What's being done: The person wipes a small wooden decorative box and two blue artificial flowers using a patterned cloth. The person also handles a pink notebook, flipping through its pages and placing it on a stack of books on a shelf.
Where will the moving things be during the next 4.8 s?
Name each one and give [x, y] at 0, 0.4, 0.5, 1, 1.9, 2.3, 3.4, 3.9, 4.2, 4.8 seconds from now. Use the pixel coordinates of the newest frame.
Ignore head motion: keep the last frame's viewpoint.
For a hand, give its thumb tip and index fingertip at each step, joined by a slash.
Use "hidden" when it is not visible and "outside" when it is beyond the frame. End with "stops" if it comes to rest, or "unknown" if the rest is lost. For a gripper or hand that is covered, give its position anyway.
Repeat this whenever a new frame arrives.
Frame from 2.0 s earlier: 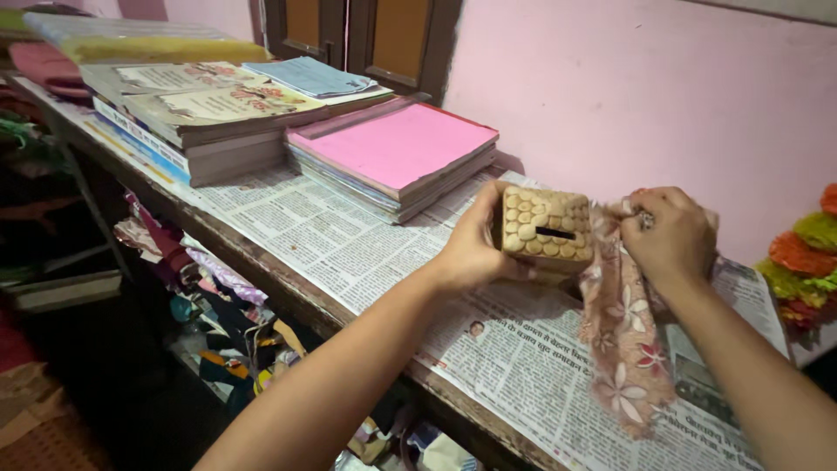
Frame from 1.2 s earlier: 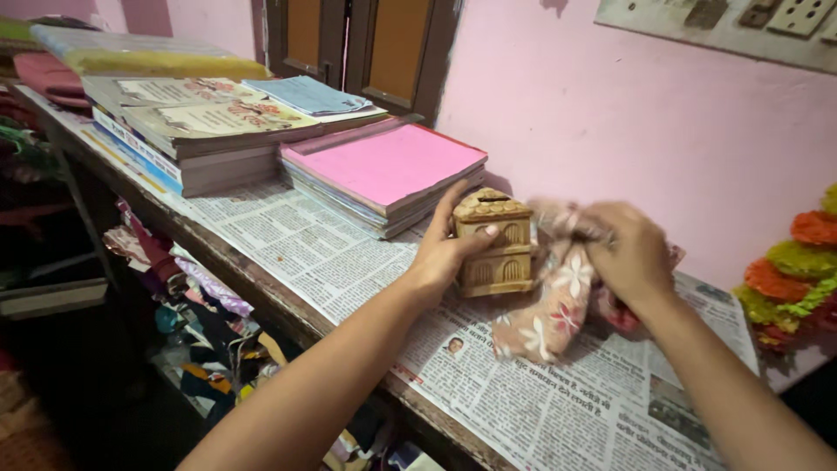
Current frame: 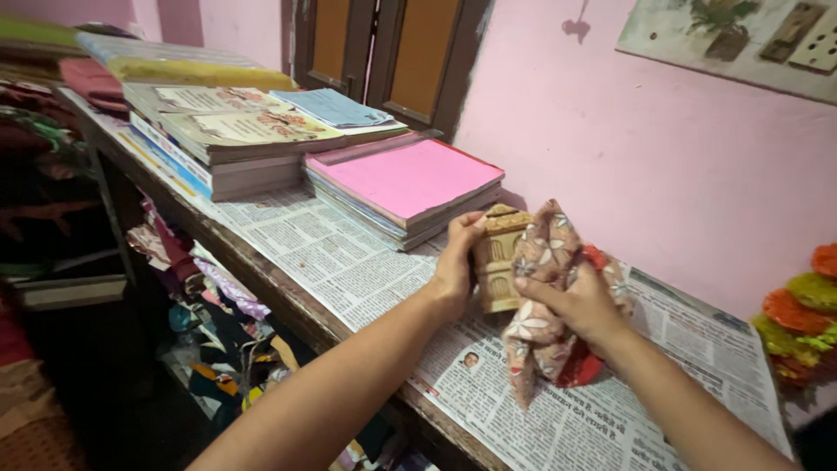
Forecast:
wooden house-shaped coin box: [504, 258] [506, 255] [508, 252] [527, 266] [519, 258] [523, 251] [473, 228] [526, 269] [528, 265] [502, 256]
floral patterned cloth: [556, 298] [566, 294] [568, 295] [609, 317] [588, 280] [572, 287] [549, 261] [581, 306] [582, 302] [559, 294]
left hand: [479, 225]/[487, 214] [524, 255]/[508, 211] [527, 258]/[509, 210] [513, 286]/[506, 210] [498, 266]/[496, 210] [500, 250]/[509, 203] [464, 219]/[455, 206] [518, 267]/[489, 236] [529, 271]/[488, 221] [520, 259]/[483, 224]
right hand: [523, 284]/[534, 264] [531, 286]/[543, 231] [545, 276]/[545, 233] [613, 284]/[600, 261] [594, 248]/[587, 253] [595, 241]/[571, 230] [492, 316]/[477, 266] [571, 265]/[571, 238] [585, 258]/[588, 234] [541, 284]/[538, 269]

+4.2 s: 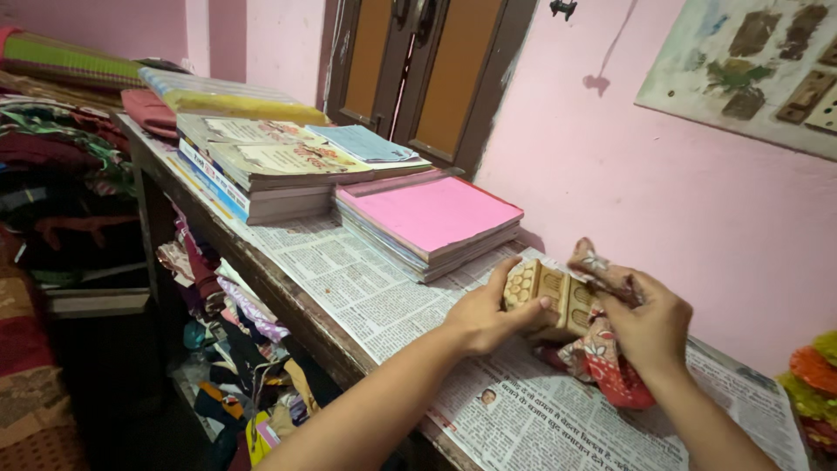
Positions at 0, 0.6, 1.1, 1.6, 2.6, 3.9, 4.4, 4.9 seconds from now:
wooden house-shaped coin box: [549, 300] [523, 289] [548, 294] [542, 305] [534, 301] [513, 303] [536, 301] [523, 303]
floral patterned cloth: [602, 340] [579, 331] [601, 334] [614, 309] [596, 332] [606, 345] [596, 352] [614, 324]
left hand: [550, 306]/[510, 254] [542, 293]/[505, 257] [546, 311]/[515, 250] [545, 312]/[523, 251] [531, 311]/[512, 245] [534, 316]/[520, 260] [533, 314]/[513, 260] [537, 290]/[521, 249]
right hand: [605, 296]/[608, 274] [561, 319]/[559, 305] [582, 300]/[592, 279] [616, 275]/[627, 265] [597, 280]/[594, 258] [550, 288]/[545, 265] [592, 283]/[586, 289] [567, 322]/[568, 302]

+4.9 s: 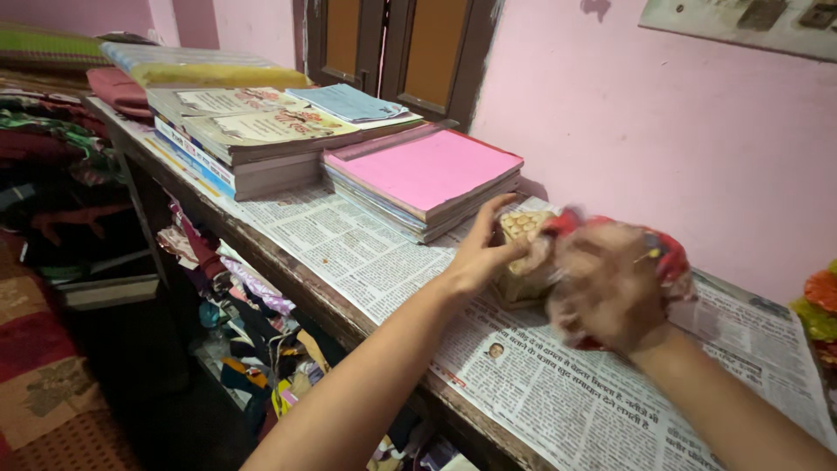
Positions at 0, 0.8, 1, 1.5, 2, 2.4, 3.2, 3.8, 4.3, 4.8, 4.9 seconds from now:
wooden house-shaped coin box: [524, 256] [542, 254] [539, 258] [558, 253] [559, 243] [557, 234] [560, 245] [558, 262] [532, 240] [531, 243] [524, 237]
floral patterned cloth: [621, 268] [612, 295] [622, 293] [616, 299] [640, 279] [637, 268] [651, 285] [662, 282] [641, 285] [632, 279] [630, 279]
left hand: [538, 241]/[519, 200] [542, 238]/[525, 205] [515, 215]/[521, 203] [551, 281]/[531, 196] [559, 292]/[531, 199] [556, 292]/[530, 198] [560, 272]/[518, 202] [568, 262]/[524, 205] [538, 222]/[512, 195] [531, 221]/[511, 201] [524, 218]/[501, 202]
right hand: [571, 271]/[571, 250] [590, 251]/[604, 244] [551, 275]/[597, 235] [593, 256]/[600, 225] [588, 282]/[580, 270] [575, 272]/[564, 266] [580, 289]/[574, 275] [560, 306]/[573, 252] [566, 253]/[572, 239] [571, 255]/[550, 243] [570, 253]/[553, 238]

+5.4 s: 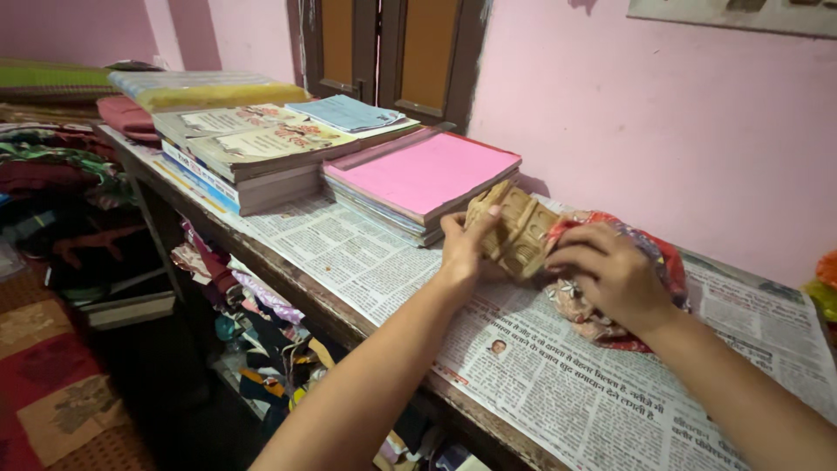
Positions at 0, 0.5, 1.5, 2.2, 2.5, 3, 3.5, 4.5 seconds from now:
wooden house-shaped coin box: [513, 230] [509, 219] [500, 222] [517, 238] [415, 222] [339, 247] [337, 231] [332, 221]
floral patterned cloth: [615, 275] [586, 297] [583, 307] [599, 313] [583, 322] stops
left hand: [490, 206]/[475, 213] [463, 200]/[518, 196] [443, 202]/[487, 202] [509, 229]/[482, 179] [429, 235]/[388, 155] [328, 257]/[293, 176] [309, 233]/[291, 202] [340, 265]/[286, 208]
right hand: [570, 264]/[556, 258] [535, 249]/[530, 214] [550, 242]/[542, 225] [585, 252]/[594, 213] [484, 218]/[518, 117] [379, 243]/[363, 180] [348, 237]/[371, 190] [334, 240]/[376, 191]

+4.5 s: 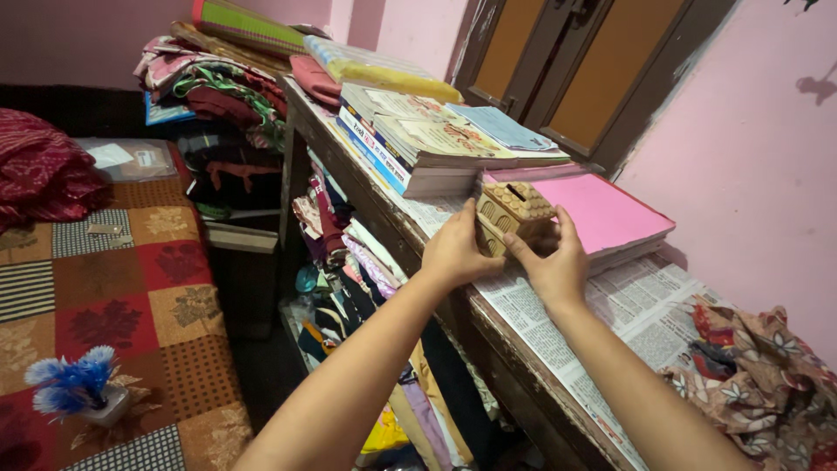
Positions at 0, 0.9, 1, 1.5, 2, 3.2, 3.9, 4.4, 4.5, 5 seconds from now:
wooden house-shaped coin box: [511, 222] [510, 221] [507, 221] [495, 211] stops
floral patterned cloth: [752, 382] [752, 382] [752, 382] [733, 400] [311, 311] outside [189, 367] outside outside [799, 449]
blue artificial flower in white pot: hidden hidden hidden outside outside [12, 425] [88, 354] [598, 217] [651, 197] [766, 204]
left hand: [503, 263]/[467, 197] [501, 263]/[462, 193] [502, 266]/[459, 193] [278, 310]/[282, 280] outside [2, 446]/outside [26, 415]/outside [602, 305]/[588, 273] [677, 275]/[664, 265] [806, 260]/[795, 273]
right hand: [508, 239]/[557, 207] [505, 237]/[555, 203] [527, 227]/[587, 184] [703, 381]/[716, 332] [342, 261]/[343, 224] [223, 404]/[241, 390] [352, 227]/[341, 210] outside outside outside

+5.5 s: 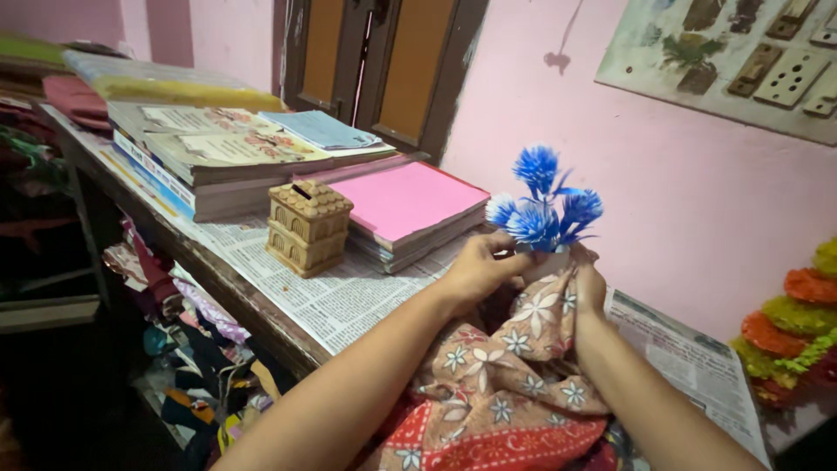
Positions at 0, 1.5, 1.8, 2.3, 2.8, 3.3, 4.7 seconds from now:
floral patterned cloth: [510, 379] [508, 375] [512, 381] [525, 374] [538, 381] [520, 389] [539, 385]
blue artificial flower in white pot: [541, 212] [522, 246] [513, 244] [519, 250] [508, 246] stops
left hand: [536, 258]/[542, 254] [517, 255]/[527, 210] [498, 245]/[508, 196] [494, 248]/[505, 197] [491, 235]/[483, 191] [489, 232]/[494, 191] [518, 277]/[514, 273]
right hand: [579, 245]/[558, 250] [565, 247]/[571, 224] [546, 250]/[540, 236] [547, 243]/[555, 233] [582, 255]/[588, 248] [528, 299]/[525, 278] [565, 264]/[566, 253]

